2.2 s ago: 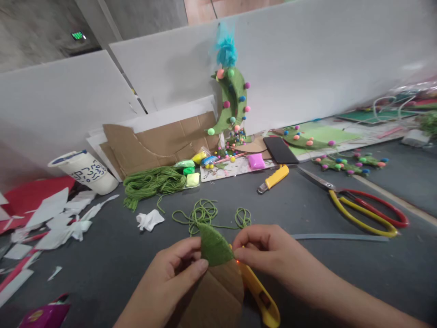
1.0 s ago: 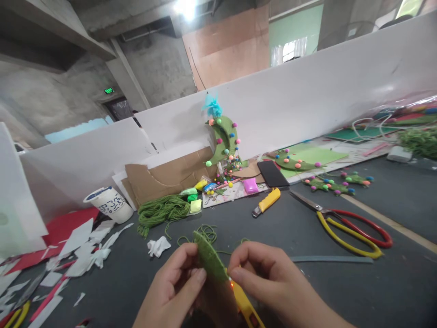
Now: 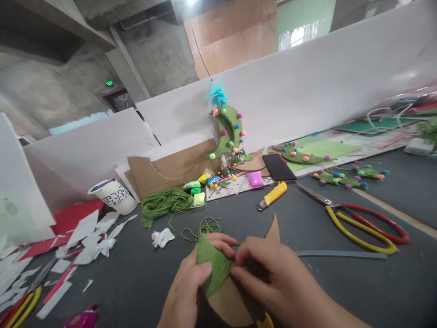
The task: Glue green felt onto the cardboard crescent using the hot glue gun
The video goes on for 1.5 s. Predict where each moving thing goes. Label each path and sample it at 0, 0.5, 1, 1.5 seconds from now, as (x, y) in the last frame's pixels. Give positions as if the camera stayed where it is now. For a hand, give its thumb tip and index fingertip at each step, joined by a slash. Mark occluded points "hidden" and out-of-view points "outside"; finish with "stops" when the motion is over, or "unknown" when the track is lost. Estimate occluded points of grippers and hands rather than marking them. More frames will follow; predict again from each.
cardboard crescent with green-wrapped tip: (227, 292) (228, 289) (229, 275) (217, 254)
left hand: (212, 261)/(231, 260) (215, 261)/(226, 247) (222, 268)/(222, 261) (204, 248)/(204, 241)
right hand: (237, 269)/(242, 280) (240, 269)/(241, 275) (241, 259)/(242, 266) (245, 256)/(236, 249)

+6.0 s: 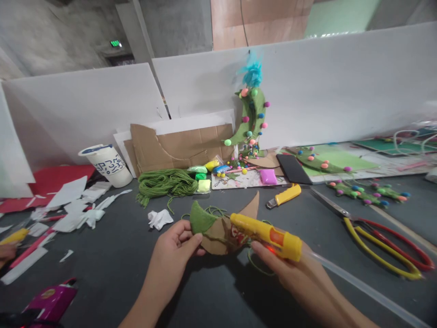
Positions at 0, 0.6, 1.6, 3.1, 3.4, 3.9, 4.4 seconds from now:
cardboard crescent with green-wrapped tip: (218, 237) (207, 220) (230, 286) (234, 296) stops
yellow hot glue gun: (270, 239) (234, 276) (251, 257) stops
left hand: (206, 233)/(205, 231) (187, 222)/(187, 219) (212, 261)/(214, 260) (217, 267)/(222, 253) (220, 274)/(222, 258) (220, 276)/(225, 253) (224, 268)/(222, 254)
right hand: (253, 242)/(248, 242) (241, 291)/(261, 305) (262, 256)/(244, 230) (250, 275)/(256, 280) (249, 279)/(255, 285) (249, 276)/(255, 279) (249, 274)/(253, 282)

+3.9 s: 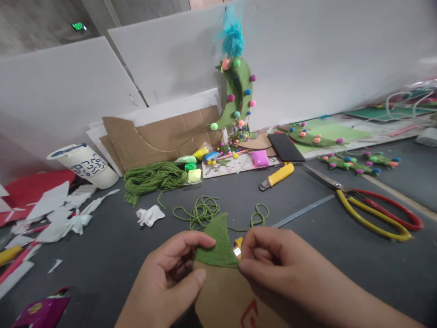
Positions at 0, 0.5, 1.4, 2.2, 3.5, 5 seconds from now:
left hand: (208, 272)/(212, 247) (212, 263)/(210, 248) (219, 261)/(211, 251) (222, 261)/(207, 248) (210, 239)/(208, 229) (225, 255)/(226, 241)
right hand: (240, 265)/(247, 268) (241, 263)/(245, 271) (245, 268)/(243, 277) (245, 269)/(248, 282) (241, 268)/(245, 272) (234, 269)/(237, 275)

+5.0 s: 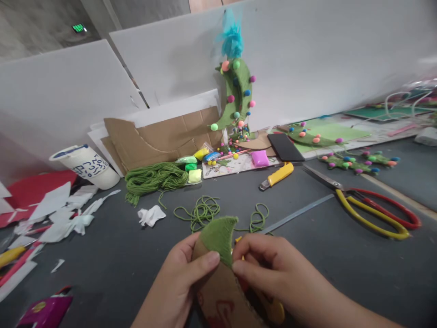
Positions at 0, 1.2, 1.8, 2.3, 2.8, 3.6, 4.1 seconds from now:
cardboard crescent with green-wrapped tip: (218, 286) (229, 281) (234, 280) (239, 283) (243, 285) (216, 283) (174, 241)
yellow hot glue gun: (268, 302) (268, 302) (268, 302) (268, 302) (268, 302) (268, 302) (232, 265)
left hand: (226, 253)/(227, 240) (230, 289)/(235, 236) (232, 286)/(236, 235) (236, 288)/(234, 234) (238, 315)/(249, 250) (206, 254)/(204, 263) (169, 220)/(165, 225)
right hand: (234, 267)/(237, 273) (241, 262)/(242, 275) (245, 256)/(252, 265) (249, 254)/(261, 258) (255, 256)/(264, 260) (245, 257)/(239, 246) (241, 276)/(256, 272)

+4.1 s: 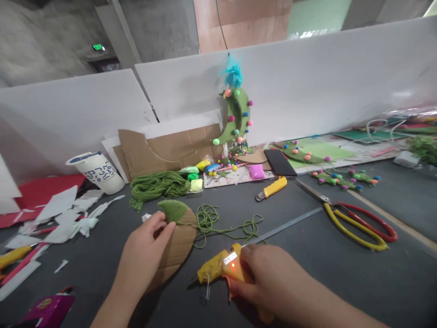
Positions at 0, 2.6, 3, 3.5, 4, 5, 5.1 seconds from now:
cardboard crescent with green-wrapped tip: (177, 242) (197, 262) (171, 242) (175, 243) (184, 262) (207, 274) (208, 274)
yellow hot glue gun: (228, 268) (247, 243) (236, 249) (223, 282) (237, 277) stops
left hand: (173, 223)/(169, 228) (194, 233)/(189, 225) (168, 217)/(160, 213) (169, 219)/(161, 214) (180, 231)/(178, 220) (197, 247)/(199, 229) (198, 250)/(202, 231)
right hand: (236, 279)/(250, 276) (236, 247)/(248, 253) (240, 271)/(231, 268) (233, 295)/(244, 294) (233, 259)/(221, 213) (230, 251)/(229, 254) (233, 252)/(234, 260)

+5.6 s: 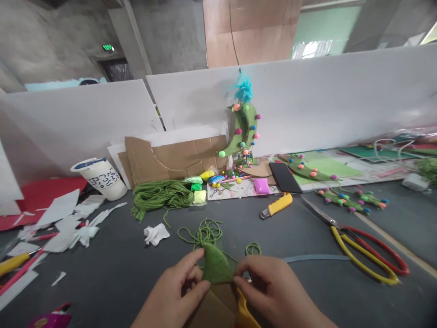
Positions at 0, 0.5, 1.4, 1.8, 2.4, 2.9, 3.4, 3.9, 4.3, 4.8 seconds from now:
cardboard crescent with green-wrapped tip: (218, 299) (211, 297) (221, 297) (221, 299) (223, 297) (224, 293) (220, 293) (192, 280) (192, 308) (194, 306)
left hand: (205, 280)/(211, 255) (203, 276)/(210, 256) (207, 281)/(212, 258) (207, 283)/(212, 259) (211, 286)/(217, 261) (212, 281)/(219, 255) (206, 276)/(211, 262) (189, 281)/(200, 265) (175, 269)/(199, 267) (178, 260)/(200, 266)
right hand: (241, 281)/(237, 288) (235, 295)/(235, 308) (242, 277)/(237, 284) (241, 278)/(237, 289) (241, 282)/(239, 291) (236, 278)/(242, 284) (232, 280)/(239, 289) (205, 303)/(204, 315) (208, 295)/(209, 307) (217, 281)/(215, 289)

